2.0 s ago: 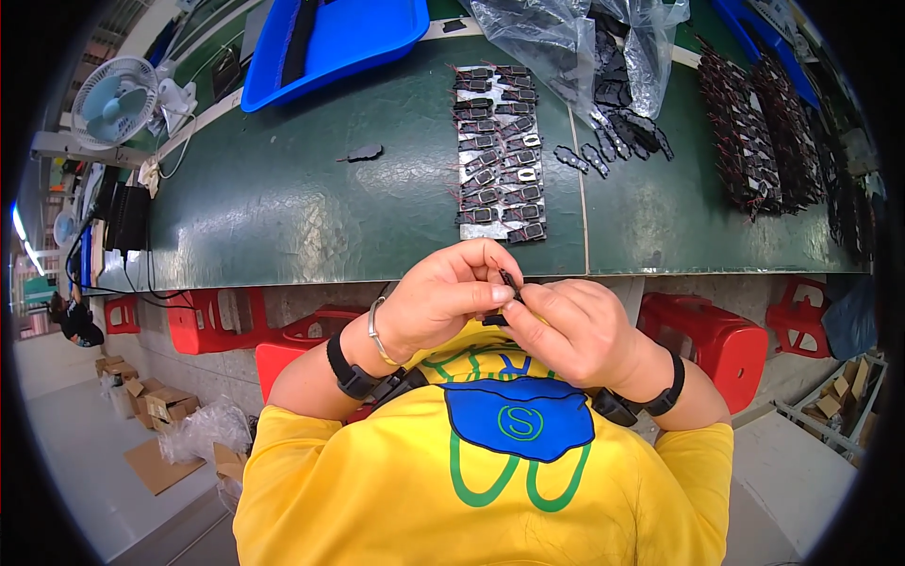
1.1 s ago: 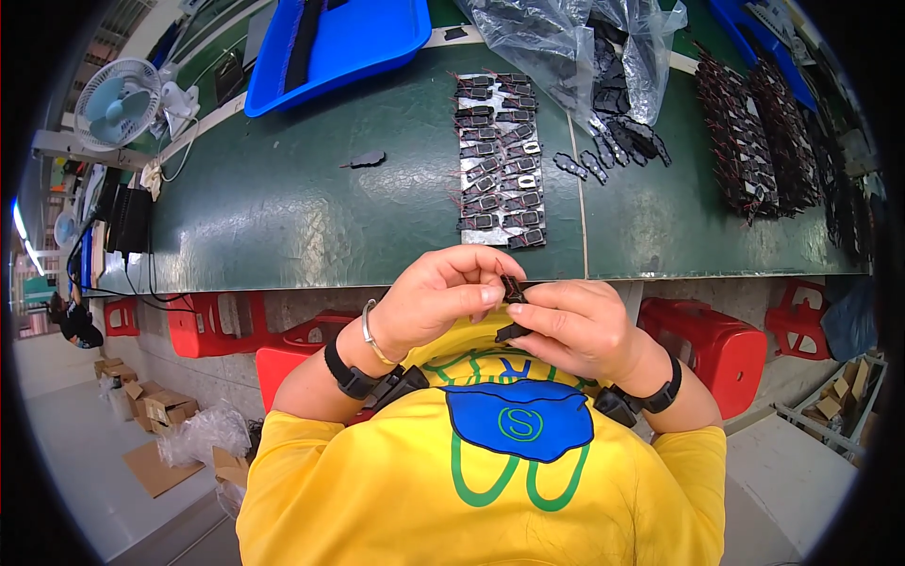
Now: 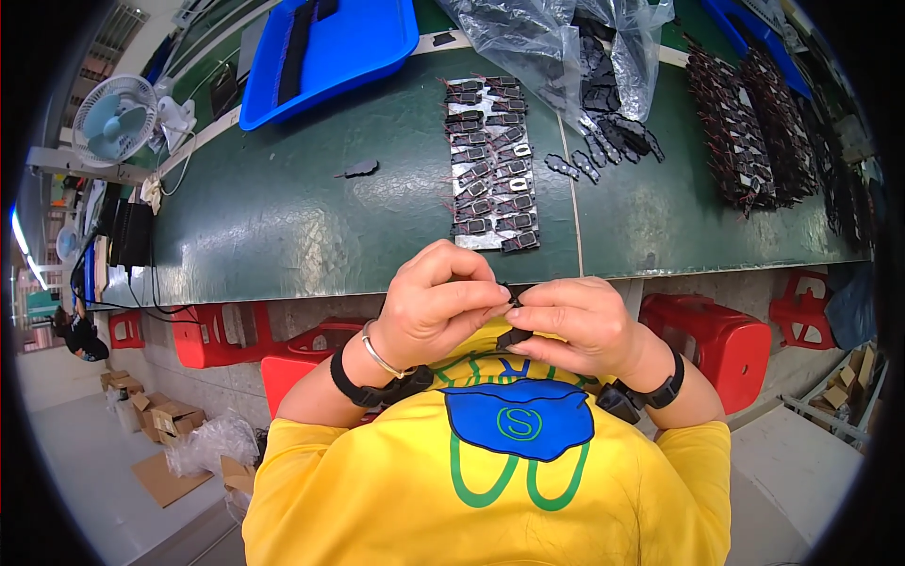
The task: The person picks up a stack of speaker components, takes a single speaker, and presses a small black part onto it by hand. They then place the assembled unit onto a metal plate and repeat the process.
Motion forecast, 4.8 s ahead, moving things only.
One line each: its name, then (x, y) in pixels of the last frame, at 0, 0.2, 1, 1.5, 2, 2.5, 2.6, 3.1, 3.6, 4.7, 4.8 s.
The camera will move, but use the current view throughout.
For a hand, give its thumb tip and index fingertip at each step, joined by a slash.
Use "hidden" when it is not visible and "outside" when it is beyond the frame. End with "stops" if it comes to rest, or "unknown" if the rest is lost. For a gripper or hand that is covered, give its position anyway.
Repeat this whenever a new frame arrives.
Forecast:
small black wired speaker unit: (511, 297) (509, 296) (513, 300) (508, 300) (507, 306) (503, 303) (503, 303) (503, 305) (501, 315) (534, 268) (535, 268)
black plastic speaker cover: (513, 337) (513, 337) (514, 342) (515, 345) (512, 346) (510, 343) (510, 343) (509, 342) (509, 351) (541, 266) (541, 266)
left hand: (495, 305)/(501, 295) (499, 307)/(501, 298) (498, 317)/(511, 306) (499, 327)/(507, 315) (492, 330)/(499, 312) (486, 309)/(489, 284) (484, 305)/(488, 281) (485, 300)/(493, 295) (478, 296)/(488, 302) (512, 254)/(520, 253) (512, 253)/(519, 254)

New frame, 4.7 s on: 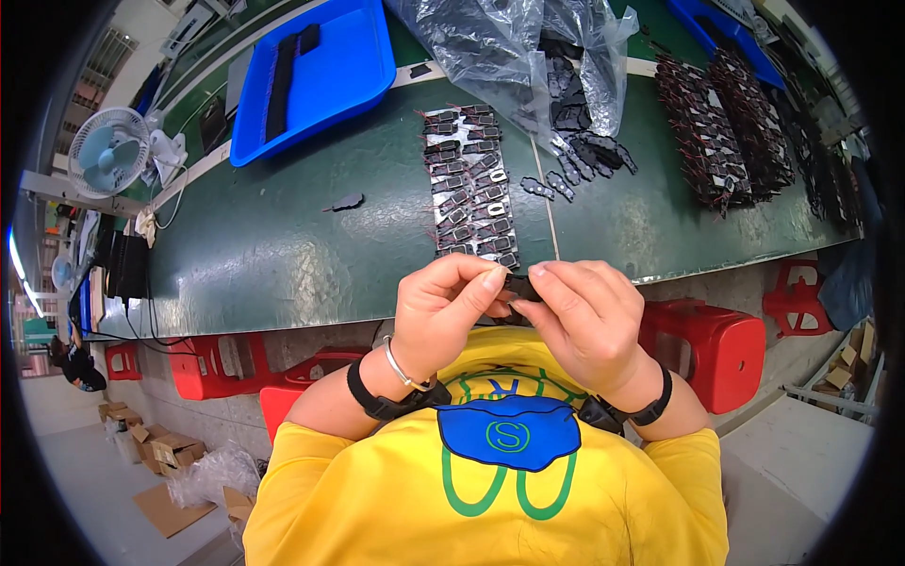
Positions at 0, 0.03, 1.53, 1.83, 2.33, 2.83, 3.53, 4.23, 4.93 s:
small black wired speaker unit: (515, 287) (515, 287) (517, 301) (506, 305) (496, 314) (498, 316) (489, 322) (483, 321) (483, 314)
black plastic speaker cover: (520, 284) (521, 284) (520, 298) (509, 301) (497, 309) (498, 312) (489, 318) (484, 319) (484, 311)
left hand: (492, 275)/(500, 274) (492, 274)/(500, 275) (500, 303)/(506, 295) (502, 318)/(499, 300) (480, 321)/(476, 303) (485, 324)/(480, 304) (484, 330)/(478, 309) (480, 332)/(475, 308) (471, 320)/(473, 294)
right hand: (532, 299)/(543, 269) (531, 299)/(542, 270) (531, 305)/(537, 279) (529, 307)/(530, 284) (506, 339)/(503, 299) (511, 329)/(511, 304) (499, 337)/(514, 314) (493, 341)/(510, 317) (495, 339)/(506, 316)

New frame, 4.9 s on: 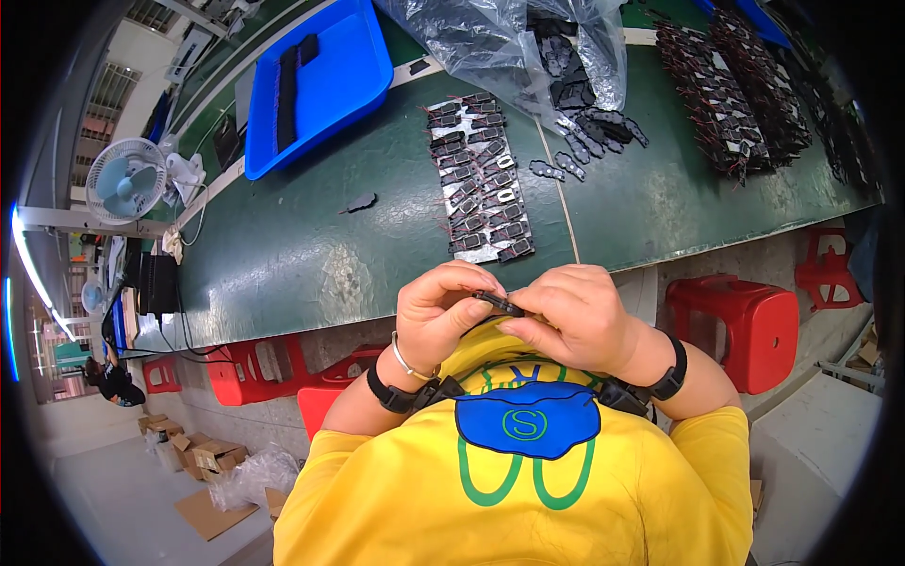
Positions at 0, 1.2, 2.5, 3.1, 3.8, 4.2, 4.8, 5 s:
small black wired speaker unit: (498, 303) (533, 269) (528, 279) (525, 286) (524, 290) (521, 286) (524, 280) (524, 277)
black plastic speaker cover: (499, 300) hidden (503, 278) (501, 281) (499, 282) (492, 278) (494, 273) (494, 271)
left hand: (487, 310)/(487, 284) (518, 267)/(533, 259) (533, 300)/(534, 269) (532, 299)/(534, 269) (528, 302)/(528, 277) (524, 299)/(524, 274) (526, 291)/(524, 267) (525, 289)/(522, 265)
right hand: (512, 328)/(521, 304) (544, 270)/(539, 258) (545, 267)/(552, 264) (541, 273)/(551, 271) (548, 286)/(554, 281) (545, 296)/(542, 270) (549, 284)/(547, 272) (554, 280)/(553, 269)

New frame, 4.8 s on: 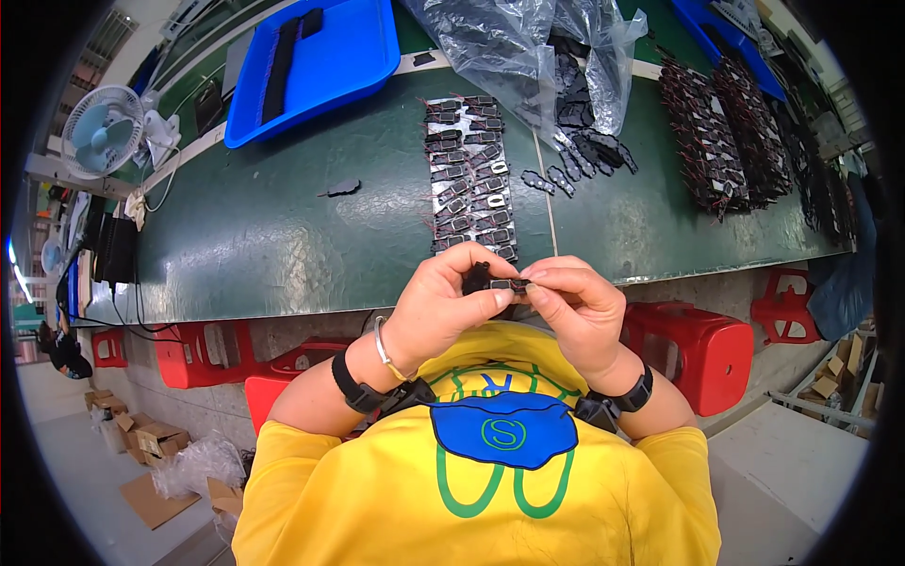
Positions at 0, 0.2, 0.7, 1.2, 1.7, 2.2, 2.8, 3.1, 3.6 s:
small black wired speaker unit: (506, 286) (507, 283) (505, 283) (511, 284) (524, 281) (522, 280) (521, 342) (522, 344) (521, 308)
black plastic speaker cover: (477, 276) (477, 273) (474, 274) (480, 271) (473, 274) (440, 264) (459, 269) (470, 272) (488, 276)
left hand: (507, 297)/(507, 273) (507, 295)/(506, 271) (505, 293)/(504, 269) (502, 294)/(502, 267) (494, 288)/(508, 268) (433, 274)/(448, 261) (518, 304)/(536, 285) (513, 315)/(532, 292) (477, 301)/(482, 257)
right hand: (531, 293)/(531, 280) (537, 289)/(536, 278) (539, 284)/(540, 281) (544, 283)/(544, 280) (558, 272)/(561, 268) (555, 266)/(558, 263) (557, 321)/(560, 315) (553, 326)/(558, 316) (546, 301)/(551, 296)

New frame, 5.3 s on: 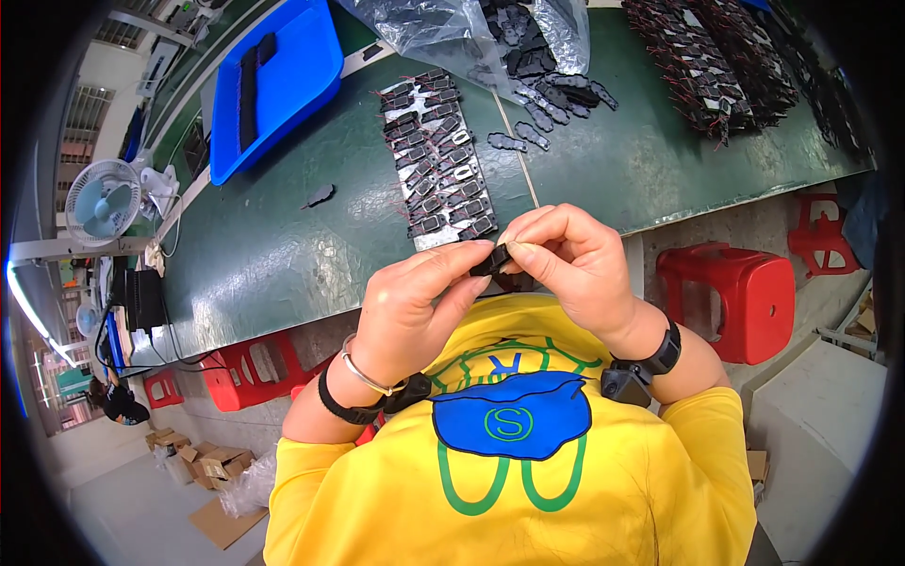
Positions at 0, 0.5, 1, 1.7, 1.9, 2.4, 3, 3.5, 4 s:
small black wired speaker unit: (493, 262) (494, 263) (497, 265) (498, 267) (496, 267) (490, 262) (498, 265) (487, 279) (451, 275)
black plastic speaker cover: (486, 263) (487, 264) (491, 266) (494, 269) (492, 269) (484, 264) (493, 267) (484, 280) (450, 270)
left hand: (477, 286)/(485, 249) (482, 288)/(487, 250) (485, 288)/(492, 253) (486, 294)/(490, 260) (483, 294)/(487, 259) (476, 283)/(479, 255) (485, 276)/(487, 253) (486, 297)/(482, 277) (454, 295)/(449, 272)

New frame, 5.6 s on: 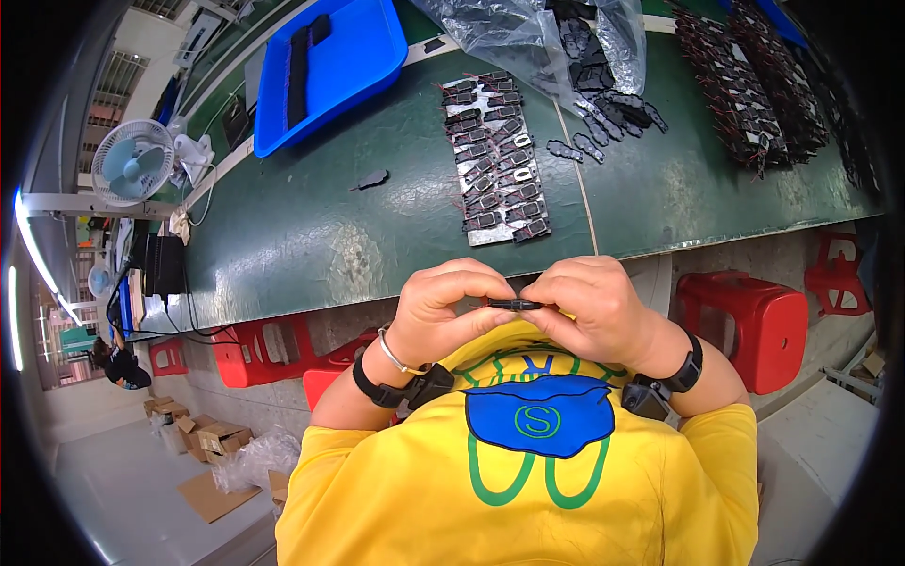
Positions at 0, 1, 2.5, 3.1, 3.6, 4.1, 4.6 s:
small black wired speaker unit: (513, 304) (508, 312) (526, 305) (475, 312) (376, 178) (378, 175) (380, 172)
black plastic speaker cover: (513, 301) (510, 310) (526, 302) (475, 310) (378, 176) stops
black plastic speaker cover: hidden hidden hidden hidden (525, 236) (634, 232) (632, 236)
left hand: (506, 318)/(504, 296) (503, 320)/(501, 309) (510, 315)/(508, 300) (454, 325)/(456, 311) (362, 188)/(362, 181) unknown
right hand: (533, 312)/(535, 298) (525, 322)/(524, 303) (531, 318)/(535, 301) (481, 322)/(485, 305) (543, 246)/(535, 227) (606, 221)/(607, 214) (602, 225)/(605, 217)

